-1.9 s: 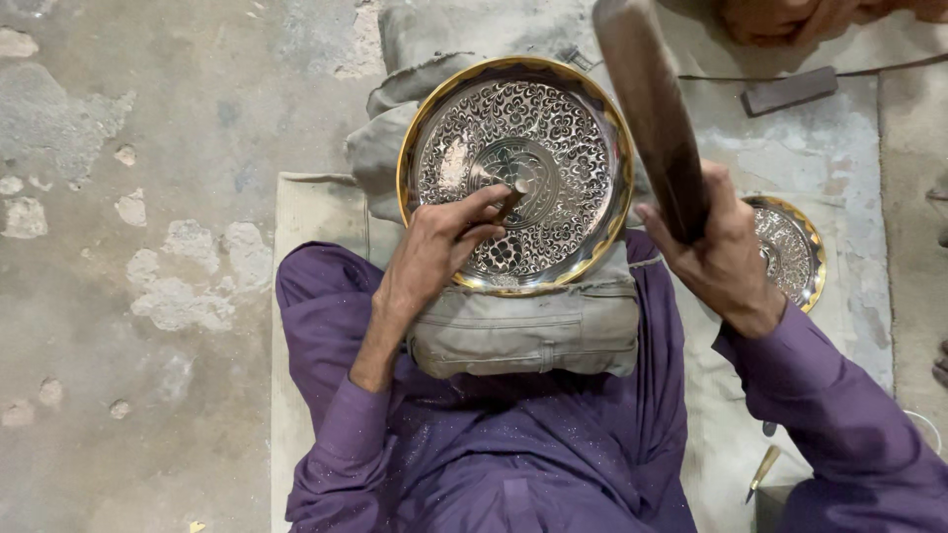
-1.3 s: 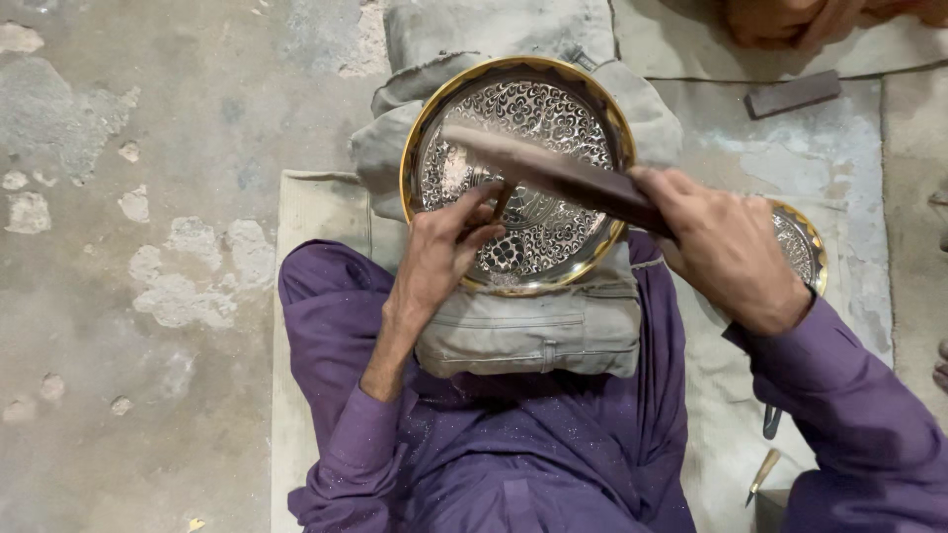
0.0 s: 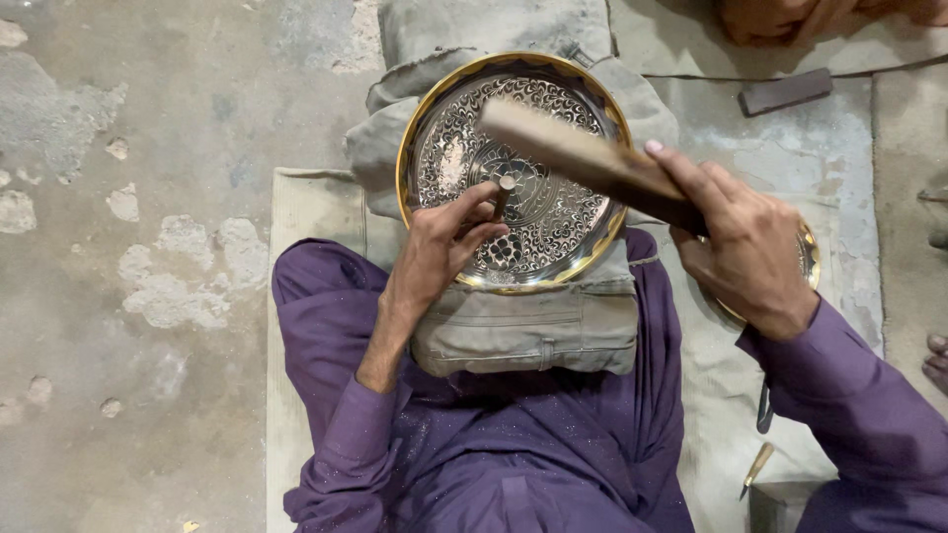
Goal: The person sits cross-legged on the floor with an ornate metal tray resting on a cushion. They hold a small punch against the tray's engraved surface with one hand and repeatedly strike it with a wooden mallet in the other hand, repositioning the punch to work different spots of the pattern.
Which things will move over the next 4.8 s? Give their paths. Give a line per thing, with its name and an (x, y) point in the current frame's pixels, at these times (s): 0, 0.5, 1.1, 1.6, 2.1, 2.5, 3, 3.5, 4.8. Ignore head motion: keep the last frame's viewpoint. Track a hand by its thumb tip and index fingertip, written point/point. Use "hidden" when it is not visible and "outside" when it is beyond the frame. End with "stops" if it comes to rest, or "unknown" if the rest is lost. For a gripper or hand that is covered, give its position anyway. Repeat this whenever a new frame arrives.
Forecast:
wooden mallet stick: (604, 166) (637, 146) (621, 195) (618, 193) (620, 198) (656, 166) (632, 193) (622, 214) (662, 171)
small metal punch: (502, 195) (505, 196) (506, 203) (509, 203) (510, 205) (515, 204) (520, 200) (520, 204) (526, 194)
left hand: (503, 230)/(497, 185) (503, 232)/(498, 186) (504, 233)/(502, 190) (499, 235)/(503, 191) (498, 234)/(506, 190) (501, 232)/(508, 188) (503, 232)/(511, 188) (504, 230)/(514, 185) (506, 226)/(520, 180)
right hand: (679, 214)/(661, 143) (677, 219)/(688, 141) (693, 221)/(654, 167) (688, 220)/(670, 176) (685, 226)/(676, 186) (675, 237)/(682, 185) (680, 245)/(677, 198) (695, 250)/(677, 207) (692, 224)/(698, 160)

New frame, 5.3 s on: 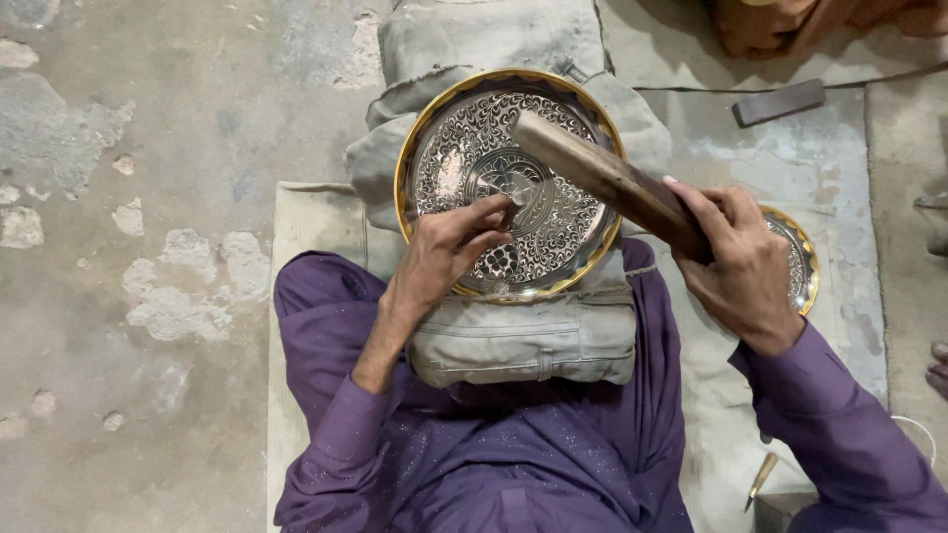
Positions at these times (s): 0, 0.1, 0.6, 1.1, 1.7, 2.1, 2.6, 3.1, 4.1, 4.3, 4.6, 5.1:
wooden mallet stick: (622, 187) (622, 182) (607, 161) (635, 140) (612, 197) (608, 207) (611, 208) (620, 210) (712, 152) (652, 202) (712, 191) (637, 189)
small metal punch: (512, 209) (510, 207) (508, 203) (512, 206) (515, 208) (514, 215) (518, 214) (521, 214) (534, 205) (533, 206) (532, 204) (506, 203)
left hand: (502, 236)/(505, 193) (503, 236)/(506, 192) (504, 234)/(503, 193) (506, 237)/(503, 195) (507, 237)/(508, 197) (505, 238)/(507, 196) (504, 238)/(511, 196) (506, 239)/(516, 197) (513, 240)/(530, 191) (512, 239)/(528, 192) (512, 238)/(527, 191) (509, 236)/(500, 191)
right hand: (674, 242)/(668, 179) (670, 244)/(668, 170) (668, 224)/(659, 148) (666, 229)/(672, 153) (681, 229)/(667, 180) (692, 248)/(662, 197) (691, 240)/(674, 198) (693, 245)/(678, 206) (679, 239)/(708, 189) (695, 234)/(694, 189) (695, 234)/(720, 197) (699, 245)/(682, 179)

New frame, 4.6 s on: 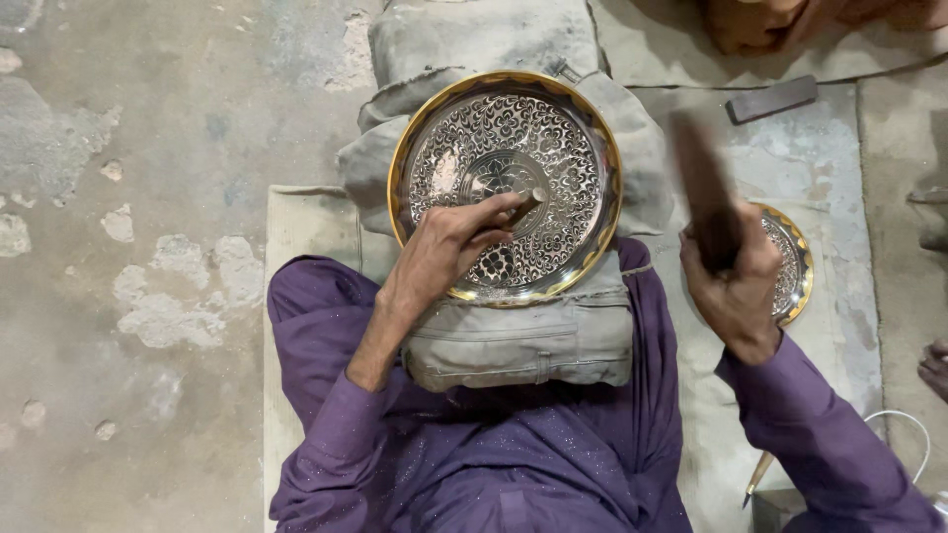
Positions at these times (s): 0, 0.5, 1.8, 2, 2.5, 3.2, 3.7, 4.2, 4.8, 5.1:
wooden mallet stick: (707, 190) (632, 188) (614, 176) (645, 138) (640, 159) (658, 157) (631, 187) (659, 193) (647, 199) (627, 142)
small metal punch: (527, 204) (500, 204) (501, 203) (502, 204) (505, 206) (510, 206) (512, 205) (502, 201) (474, 215) (339, 238)
left hand: (508, 238)/(521, 192) (505, 236)/(495, 191) (507, 236)/(498, 191) (506, 238)/(498, 195) (506, 237)/(498, 194) (507, 238)/(503, 195) (505, 236)/(505, 193) (506, 230)/(496, 189) (481, 226)/(473, 196) (377, 251)/(340, 230)
right hand: (691, 232)/(715, 195) (694, 243)/(677, 177) (701, 210)/(673, 157) (695, 219)/(695, 143) (702, 228)/(692, 155) (702, 235)/(697, 164) (710, 226)/(689, 176) (727, 222)/(707, 172) (711, 216)/(673, 174) (618, 219)/(643, 185)

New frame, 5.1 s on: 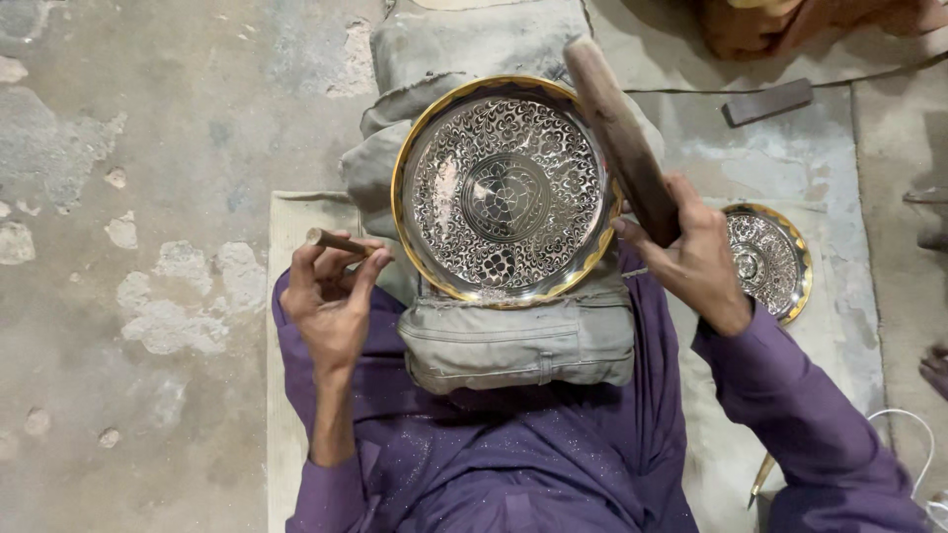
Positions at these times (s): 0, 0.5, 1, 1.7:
wooden mallet stick: (625, 145) (637, 104) (717, 209) (648, 308)
small metal punch: (341, 243) (471, 222) (533, 263) (531, 276)
left hand: (378, 255)/(342, 234) (479, 262)/(469, 202) (509, 278)/(543, 247) (508, 288)/(550, 267)
right hand: (617, 222)/(642, 187) (605, 183)/(638, 140) (636, 297)/(653, 294) (651, 328)/(670, 313)

